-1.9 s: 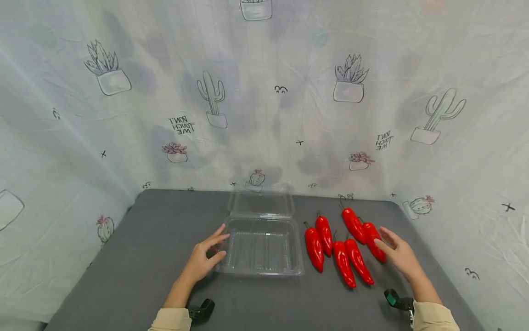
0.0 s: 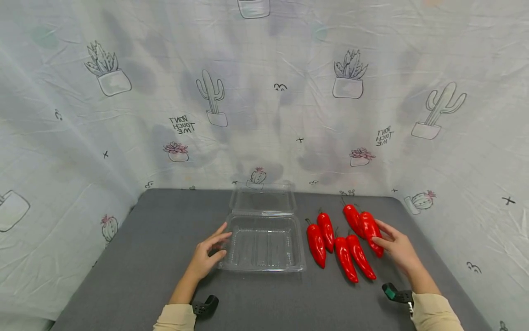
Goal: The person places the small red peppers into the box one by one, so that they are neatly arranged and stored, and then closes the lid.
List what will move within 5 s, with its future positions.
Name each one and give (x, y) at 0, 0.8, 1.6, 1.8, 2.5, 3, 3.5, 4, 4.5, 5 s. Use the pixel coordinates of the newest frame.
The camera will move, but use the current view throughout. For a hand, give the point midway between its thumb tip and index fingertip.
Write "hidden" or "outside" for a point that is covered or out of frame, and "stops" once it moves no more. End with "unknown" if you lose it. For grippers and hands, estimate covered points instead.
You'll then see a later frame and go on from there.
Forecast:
red pepper: (372, 233) (338, 229) (299, 230) (289, 231) (267, 248) (264, 257) stops
right hand: (372, 230) (340, 229) (299, 230) (289, 230) (266, 247) (260, 258) (260, 260) (260, 258) (262, 248) (286, 234)

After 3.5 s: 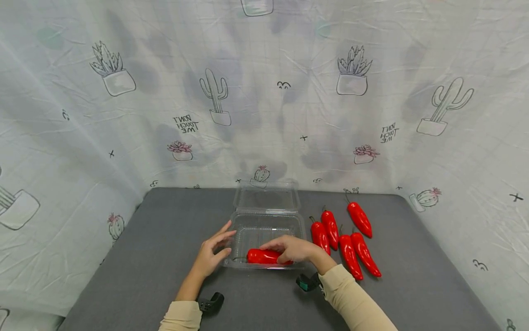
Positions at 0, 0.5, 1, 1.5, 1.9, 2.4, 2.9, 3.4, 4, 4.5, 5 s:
right hand: (265, 258) (264, 256) (267, 246) (290, 232) (318, 220) (345, 211) (359, 210) (365, 213) (361, 218) (361, 219) (358, 216)

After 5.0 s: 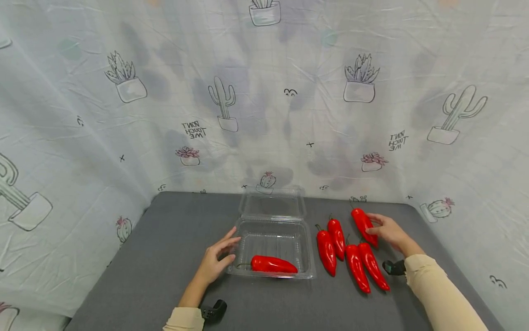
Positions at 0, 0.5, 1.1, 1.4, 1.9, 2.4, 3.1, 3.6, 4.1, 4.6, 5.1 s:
red pepper: (365, 226) (357, 222) (338, 221) (329, 223) (316, 227) (299, 232) (276, 239) (274, 247) (273, 250) stops
right hand: (365, 225) (357, 220) (340, 220) (332, 222) (319, 227) (300, 231) (276, 238) (273, 245) (271, 250) (271, 250) (269, 243)

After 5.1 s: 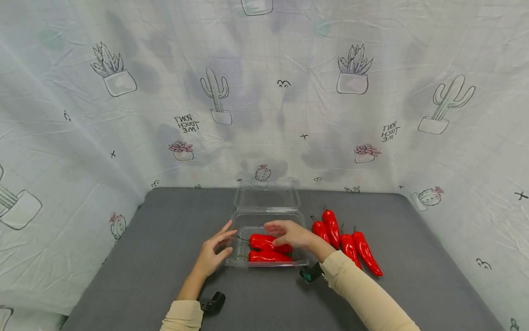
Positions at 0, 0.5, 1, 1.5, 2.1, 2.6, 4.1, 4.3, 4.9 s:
red pepper: (366, 254) (366, 254) (366, 254) (366, 254) (366, 254) (373, 248) (374, 244) (367, 242) (320, 233)
right hand: (265, 236) (277, 229) (317, 227) (359, 236) (367, 247) (368, 248) (373, 243) (367, 242) (322, 231)

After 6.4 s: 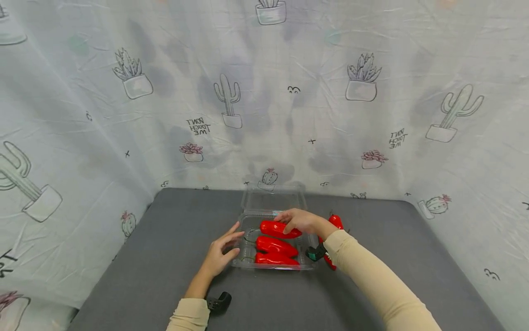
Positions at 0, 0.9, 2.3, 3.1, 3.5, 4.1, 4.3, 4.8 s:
right hand: (276, 227) (277, 232) (311, 216) (350, 237) (358, 248) (357, 256) (358, 258) (361, 258)

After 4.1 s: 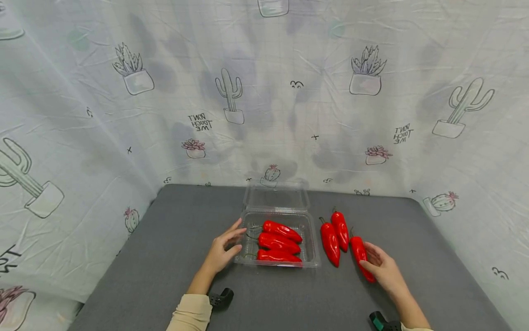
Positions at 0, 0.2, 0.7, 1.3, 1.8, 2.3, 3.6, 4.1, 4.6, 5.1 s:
red pepper: (362, 257) (362, 255) (365, 253) (364, 252) (365, 250) (358, 249) (323, 245) (303, 241) (287, 247) (279, 251)
right hand: (360, 254) (361, 256) (364, 256) (366, 255) (364, 250) (359, 246) (322, 244) (301, 241) (283, 245) (275, 250)

